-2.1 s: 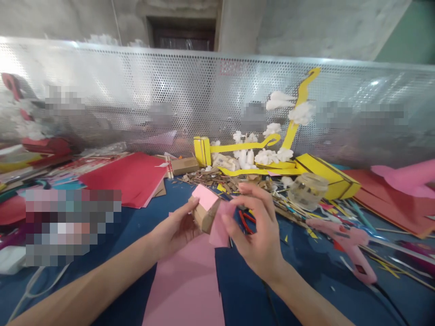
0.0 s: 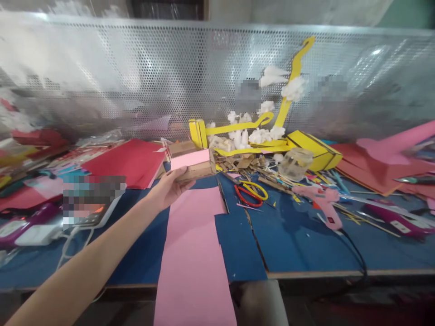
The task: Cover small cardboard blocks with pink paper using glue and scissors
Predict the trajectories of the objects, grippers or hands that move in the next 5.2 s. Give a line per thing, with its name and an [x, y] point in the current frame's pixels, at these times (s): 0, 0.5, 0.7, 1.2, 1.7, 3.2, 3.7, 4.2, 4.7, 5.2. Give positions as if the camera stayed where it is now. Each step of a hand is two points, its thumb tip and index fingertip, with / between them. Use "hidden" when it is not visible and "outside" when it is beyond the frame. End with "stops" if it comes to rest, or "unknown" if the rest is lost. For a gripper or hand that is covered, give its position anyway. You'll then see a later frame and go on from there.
cardboard block partly covered in pink: [192, 166] [187, 160] [190, 161] [205, 180] [206, 187] [212, 186] [215, 190] [208, 185] [206, 183] [202, 181]
small pink paper piece: hidden hidden hidden [242, 161] [213, 181] [231, 193] [227, 189] [220, 185] [219, 185] [212, 181]
large pink paper sheet: [194, 258] [188, 235] [186, 229] [192, 220] stops
left hand: [187, 168]/[185, 164] [178, 161]/[181, 161] [179, 161]/[182, 162] [204, 186]/[204, 173] [211, 201]/[211, 181] [199, 195]/[214, 189] [209, 202]/[227, 189] [195, 195]/[211, 189] [196, 195]/[214, 187] [191, 189]/[204, 184]

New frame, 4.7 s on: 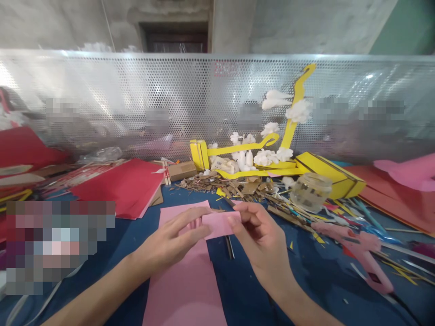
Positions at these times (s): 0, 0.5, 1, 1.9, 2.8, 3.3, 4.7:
small pink paper piece: [220, 224] [211, 219] [211, 225] [241, 207] [221, 220] [220, 221] [212, 226]
left hand: [192, 234]/[214, 229] [187, 227]/[201, 224] [189, 231]/[205, 231] [191, 222]/[203, 210] [192, 234]/[214, 230] [191, 233]/[211, 230] [190, 234]/[204, 235]
right hand: [231, 217]/[234, 211] [230, 234]/[226, 212] [224, 233]/[219, 230] [234, 212]/[231, 213] [228, 214]/[233, 229] [226, 217]/[236, 234] [226, 238]/[225, 235]

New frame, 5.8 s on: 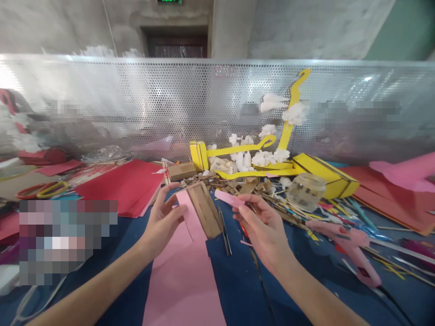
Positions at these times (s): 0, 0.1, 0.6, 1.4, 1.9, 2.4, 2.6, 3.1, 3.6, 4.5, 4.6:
cardboard block partly covered in pink: [200, 212] [192, 208] [190, 216] [188, 208] [190, 210] [189, 213] stops
small pink paper piece: [229, 198] [227, 200] [221, 209] [212, 214] [203, 232] [208, 214] [207, 214] [204, 217] [204, 219] stops
left hand: [184, 205]/[182, 188] [178, 198]/[183, 190] [192, 203]/[194, 204] [182, 197]/[188, 194] [185, 198]/[189, 193] [198, 220]/[197, 199] [198, 218]/[192, 196] [194, 212]/[192, 195] [199, 221]/[197, 198] stops
right hand: [239, 205]/[239, 198] [236, 206]/[236, 197] [232, 209]/[231, 199] [216, 199]/[214, 197] [212, 217]/[208, 214] [215, 212]/[214, 206] [213, 213]/[215, 211] [204, 217]/[214, 221] [203, 219]/[212, 223] [199, 225]/[212, 222] [200, 223]/[212, 223]

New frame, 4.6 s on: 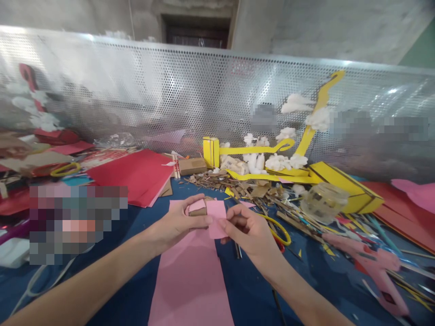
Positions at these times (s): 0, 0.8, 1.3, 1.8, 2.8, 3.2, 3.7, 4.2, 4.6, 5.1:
cardboard block partly covered in pink: [199, 209] [199, 208] [197, 205] [195, 197] [191, 191] [190, 187] [186, 185] [192, 193] [191, 194] [189, 195]
small pink paper piece: [217, 219] [216, 220] [215, 216] [212, 212] [209, 210] [206, 211] [199, 208] [207, 211] stops
red and yellow scissors: [274, 229] [274, 229] [274, 229] [261, 228] [269, 198] [256, 218] [248, 223] [242, 224] [240, 223] [240, 221]
left hand: [215, 219]/[209, 196] [215, 220]/[209, 196] [213, 216]/[202, 191] [209, 211]/[194, 180] [205, 207]/[191, 176] [201, 209]/[187, 167] [197, 212]/[186, 163] [202, 214]/[195, 172] [203, 210]/[194, 178] [203, 209]/[194, 180]
right hand: [216, 222]/[226, 223] [217, 222]/[225, 224] [223, 215]/[226, 214] [261, 225]/[262, 224] [269, 195]/[253, 203] [246, 216]/[251, 208] [247, 232]/[248, 213] [244, 233]/[237, 211] [240, 230]/[235, 213] [241, 228]/[237, 226]

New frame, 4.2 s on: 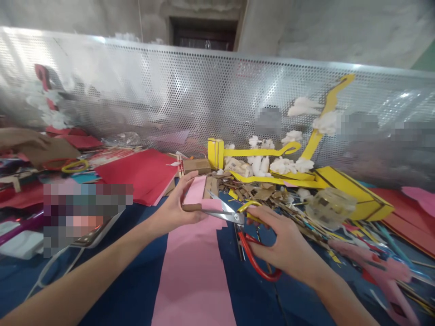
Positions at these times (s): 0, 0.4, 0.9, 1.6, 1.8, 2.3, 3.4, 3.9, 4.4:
small pink paper piece: [213, 212] [213, 210] [212, 209] [211, 210] [210, 209] [210, 214] [207, 234] [207, 234] hidden
red and yellow scissors: [247, 226] [245, 225] [244, 223] [245, 222] [245, 222] [257, 219] [239, 231] [240, 230] [245, 227]
left hand: [207, 215]/[201, 172] [209, 211]/[199, 178] [208, 210]/[199, 181] [207, 208]/[198, 182] [206, 207]/[198, 182] [206, 212]/[196, 175] [207, 231]/[199, 173] [202, 229]/[199, 177] unknown
right hand: [249, 235]/[242, 213] [245, 232]/[240, 214] [246, 231]/[242, 228] [248, 227]/[243, 228] [247, 227]/[244, 229] [243, 224]/[259, 224] [245, 239]/[238, 223] [248, 239]/[237, 223] [242, 233]/[244, 232]

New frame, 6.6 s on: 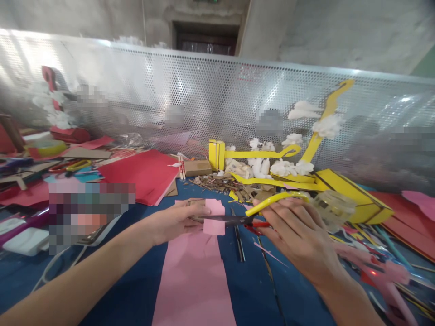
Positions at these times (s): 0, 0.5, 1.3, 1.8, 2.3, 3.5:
cardboard block partly covered in pink: [196, 209] [195, 209] [195, 208] [209, 197] [205, 192] [195, 191]
small pink paper piece: [214, 216] [214, 215] [213, 213] [199, 186] [205, 191] [207, 196]
red and yellow scissors: [254, 217] [252, 218] [252, 221] [264, 207] [256, 228] [233, 225]
left hand: [211, 209]/[213, 208] [211, 213]/[213, 209] [210, 211]/[206, 202] [196, 185]/[211, 197] [202, 192]/[205, 185] [204, 197]/[195, 180]
right hand: [262, 219]/[255, 211] [264, 219]/[256, 213] [275, 223]/[260, 215] [253, 214]/[252, 209] [241, 239]/[239, 221] [230, 231]/[229, 226]

